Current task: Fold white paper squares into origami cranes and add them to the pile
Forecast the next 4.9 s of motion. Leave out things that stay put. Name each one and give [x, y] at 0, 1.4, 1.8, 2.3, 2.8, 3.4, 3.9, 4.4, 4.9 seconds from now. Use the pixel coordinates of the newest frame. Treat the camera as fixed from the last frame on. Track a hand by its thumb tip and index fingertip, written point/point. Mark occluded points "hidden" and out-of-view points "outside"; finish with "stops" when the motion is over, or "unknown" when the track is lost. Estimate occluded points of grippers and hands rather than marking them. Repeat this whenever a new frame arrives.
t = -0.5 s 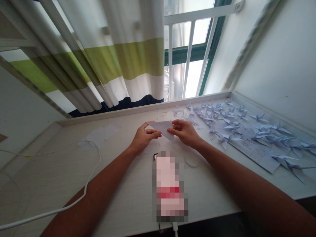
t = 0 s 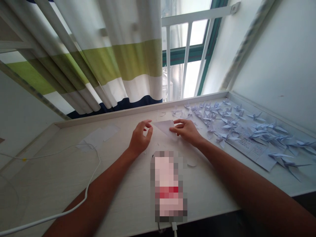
folded white paper sheet: [165, 128] [162, 133] stops
left hand: [153, 128]/[153, 121] [163, 146]/[169, 143] [163, 147]/[169, 144] [163, 146]/[168, 142] [164, 145]/[168, 144] stops
right hand: [168, 128]/[172, 124] [170, 141]/[168, 143] [170, 142]/[168, 144] [169, 140]/[167, 143] [170, 140]/[168, 142] [170, 141]/[167, 142] [170, 139]/[168, 142] [170, 142]/[168, 142] [169, 138]/[168, 139]

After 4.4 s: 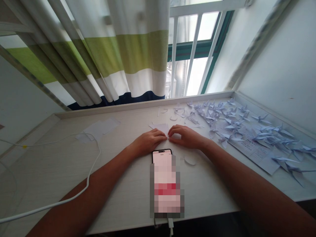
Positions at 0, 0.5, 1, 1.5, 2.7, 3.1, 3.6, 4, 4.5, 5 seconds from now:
torn white paper strip: hidden [177, 133] [176, 132] [177, 133] [177, 130] [175, 132] [172, 126] [175, 129] [173, 131] [170, 121]
left hand: [163, 141]/[168, 141] [163, 140]/[169, 140] [164, 140]/[168, 139] [164, 140]/[168, 137] [164, 139]/[167, 139] [165, 139]/[168, 137] [161, 138]/[167, 136] [162, 138]/[167, 134] stops
right hand: [171, 139]/[169, 139] [170, 135]/[169, 136] [171, 132]/[169, 135] [170, 136]/[168, 136] [175, 132]/[170, 134] [169, 135]/[168, 135] [169, 127]/[169, 130] [171, 131]/[169, 133] [168, 132]/[168, 134] [170, 122]/[172, 125]

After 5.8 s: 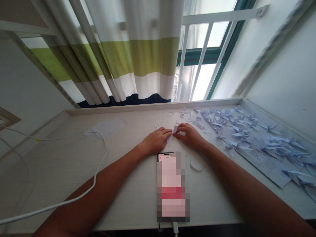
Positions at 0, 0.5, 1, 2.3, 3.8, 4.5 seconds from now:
torn white paper strip: [177, 131] [198, 118] hidden hidden hidden hidden
left hand: [167, 138]/[174, 133] [167, 138]/[172, 134] [168, 140]/[172, 129] [171, 133]/[170, 135] [173, 132]/[171, 135] [171, 130]/[170, 132]
right hand: [174, 134]/[173, 136] [196, 118]/[200, 109] [176, 133]/[171, 131] [174, 129]/[172, 132] [174, 133]/[174, 136] [175, 132]/[174, 135]

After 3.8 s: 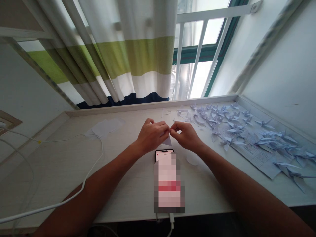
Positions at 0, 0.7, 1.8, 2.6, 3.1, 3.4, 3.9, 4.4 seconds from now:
folded white paper sheet: [167, 140] [165, 137] [164, 118] [165, 124] stops
left hand: [169, 129]/[167, 133] [167, 127]/[166, 130] [167, 120]/[168, 123] [172, 130]/[171, 130] [173, 129]/[172, 128] stops
right hand: [171, 130]/[170, 133] [171, 130]/[170, 132] [171, 123]/[170, 129] [171, 131]/[172, 136] stops

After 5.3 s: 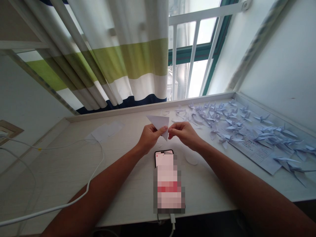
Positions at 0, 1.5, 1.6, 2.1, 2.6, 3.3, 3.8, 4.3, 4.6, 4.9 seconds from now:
folded white paper sheet: [160, 124] [161, 122] [159, 122] [160, 122] [158, 122] [157, 122] [157, 121] [153, 120] [154, 120] [158, 121]
thin white paper strip: hidden hidden hidden hidden [170, 123] [170, 124] [168, 130] [168, 128] [169, 125] [171, 123]
left hand: [168, 126]/[168, 126] [168, 127]/[169, 127] [167, 126]/[167, 126] [168, 127]/[168, 127] [166, 126]/[166, 125] [165, 126]/[165, 129] [164, 125]/[164, 126] [161, 123]/[161, 126] [162, 123]/[162, 125] [165, 126]/[165, 128]

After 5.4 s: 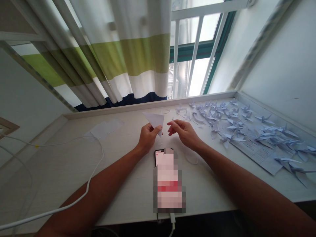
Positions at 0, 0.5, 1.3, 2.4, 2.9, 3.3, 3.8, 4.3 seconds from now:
folded white paper sheet: [156, 121] [155, 121] [161, 125] [167, 122] [170, 135] [170, 121] [175, 129] [175, 131]
left hand: [163, 124]/[161, 128] [161, 124]/[161, 128] [167, 125]/[161, 121] [162, 122]/[164, 121] [162, 128]/[168, 131] [171, 129]/[169, 130] [173, 134]/[171, 136] [173, 132]/[171, 139]
right hand: [170, 121]/[166, 126] [171, 118]/[168, 124] [166, 128]/[172, 133] [173, 122]/[173, 120] [170, 127]/[168, 127] [170, 122]/[174, 124] [172, 119]/[172, 124] [175, 117]/[174, 121]

